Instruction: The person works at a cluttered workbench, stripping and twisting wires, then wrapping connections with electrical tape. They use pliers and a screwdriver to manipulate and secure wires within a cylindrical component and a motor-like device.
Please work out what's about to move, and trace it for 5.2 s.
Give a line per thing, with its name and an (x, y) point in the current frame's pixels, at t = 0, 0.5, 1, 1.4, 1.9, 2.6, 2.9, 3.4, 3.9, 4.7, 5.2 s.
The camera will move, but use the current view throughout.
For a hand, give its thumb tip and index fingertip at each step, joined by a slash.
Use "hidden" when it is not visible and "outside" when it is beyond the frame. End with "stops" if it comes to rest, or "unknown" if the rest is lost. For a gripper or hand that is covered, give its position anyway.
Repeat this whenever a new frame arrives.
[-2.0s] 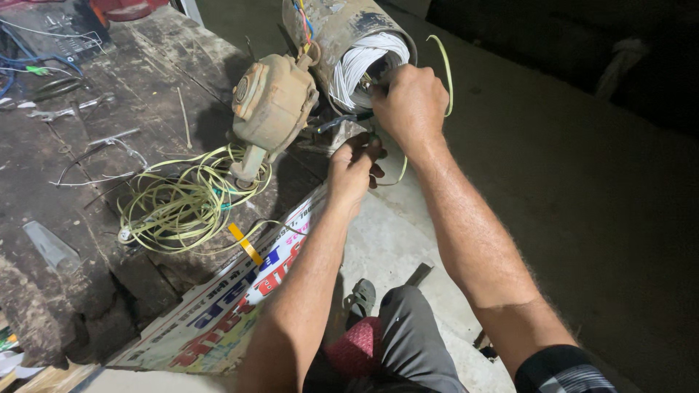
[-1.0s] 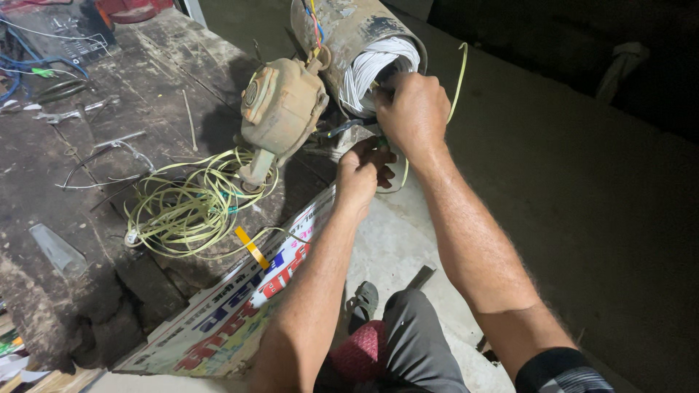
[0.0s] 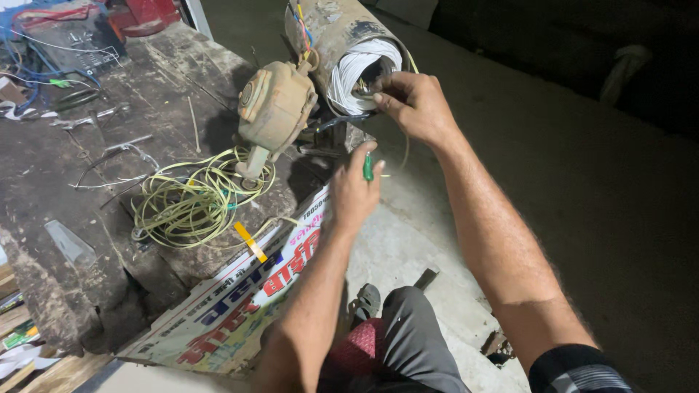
green-handled screwdriver: (368, 166) (386, 171) (403, 210) (355, 232) (348, 190) (317, 181) (305, 178) (288, 173) stops
yellow-green flat cord: (406, 151) (420, 157) (397, 156) (382, 116) (370, 124) (366, 131) (371, 132) (381, 134) (377, 128) stops
left hand: (385, 160)/(373, 139) (401, 155)/(383, 158) (415, 180)/(397, 198) (379, 218)/(367, 213) (349, 174)/(348, 191) (297, 174)/(296, 171) (310, 167)/(311, 156) (370, 146)/(369, 145) (369, 159)/(366, 154) (366, 163)/(362, 159) (369, 163)/(368, 160)
right hand: (377, 98)/(378, 90) (371, 97)/(376, 91) (371, 92)/(381, 87) (380, 118)/(386, 109) (363, 157)/(354, 149) (368, 156)/(362, 150) (369, 155)/(362, 146) (389, 158)/(408, 124) (426, 125)/(412, 136) (403, 120)/(394, 130) (375, 134)/(371, 137)

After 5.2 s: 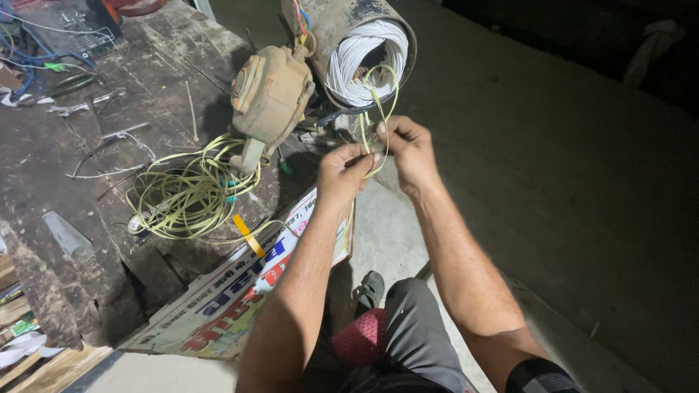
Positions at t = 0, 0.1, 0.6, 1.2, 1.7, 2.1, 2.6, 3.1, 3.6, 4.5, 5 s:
yellow-green flat cord: (381, 122) (378, 122) (378, 137) (389, 158) (384, 107) (372, 126) (373, 129) (374, 142) (375, 111) (379, 131) (385, 109)
left hand: (375, 157)/(374, 154) (373, 158)/(374, 153) (371, 184)/(373, 185) (357, 141)/(376, 144) (389, 173)/(391, 183) (350, 172)/(361, 185) (389, 159)/(394, 175) (394, 184)/(392, 194) (366, 118)/(367, 121) (377, 148)/(385, 133) (386, 146)/(384, 144)
right hand: (381, 127)/(377, 130) (377, 131)/(372, 135) (385, 148)/(381, 129) (396, 232)/(387, 227) (420, 77)/(402, 81) (422, 131)/(409, 135) (374, 114)/(368, 122) (375, 124)/(368, 129) (385, 125)/(374, 127) (392, 167)/(392, 163) (387, 131)/(375, 114)

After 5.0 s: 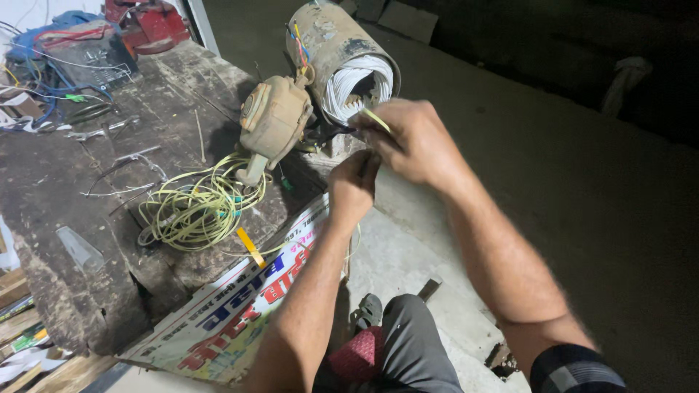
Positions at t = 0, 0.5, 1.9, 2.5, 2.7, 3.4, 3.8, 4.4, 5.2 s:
yellow-green flat cord: (372, 122) (366, 138) (365, 134) (367, 135) (367, 134) (367, 130) (369, 138) (367, 145) (370, 129)
left hand: (375, 155)/(373, 154) (363, 147)/(368, 170) (365, 146)/(374, 157) (369, 143)/(370, 165) (371, 143)/(372, 163) (372, 146)/(379, 160) (377, 157)/(376, 154) (368, 162)/(367, 161) (373, 153)/(367, 138)
right hand: (373, 138)/(362, 123) (396, 115)/(397, 107) (372, 144)/(367, 136) (377, 135)/(376, 145) (378, 137)/(376, 143) (388, 136)/(397, 129) (394, 168)/(389, 145) (376, 189)/(375, 185) (419, 101)/(408, 121)

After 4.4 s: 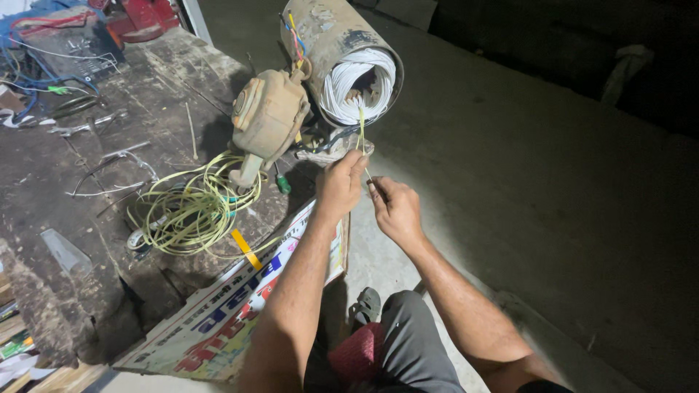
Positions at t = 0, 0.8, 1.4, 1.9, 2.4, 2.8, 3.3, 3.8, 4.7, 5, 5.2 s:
yellow-green flat cord: (363, 142) (367, 127) (351, 127) (365, 118) (360, 115) (367, 113) (378, 121) (373, 127) (378, 121) (371, 131) (375, 132)
left hand: (364, 160)/(362, 159) (371, 153)/(363, 136) (344, 160)/(346, 159) (388, 143)/(386, 150) (387, 159)/(379, 164) (391, 160)/(383, 163) (403, 156)/(391, 165) (385, 148)/(387, 159) (413, 154)/(402, 167) stops
right hand: (372, 189)/(372, 184) (421, 97)/(408, 119) (409, 7)/(407, 31) outside/(403, 20) outside/(428, 9) outside/(436, 9) (401, 130)/(400, 107) (381, 109)/(391, 118) (378, 117)/(388, 132) (372, 118)/(390, 125) (374, 113)/(393, 126)

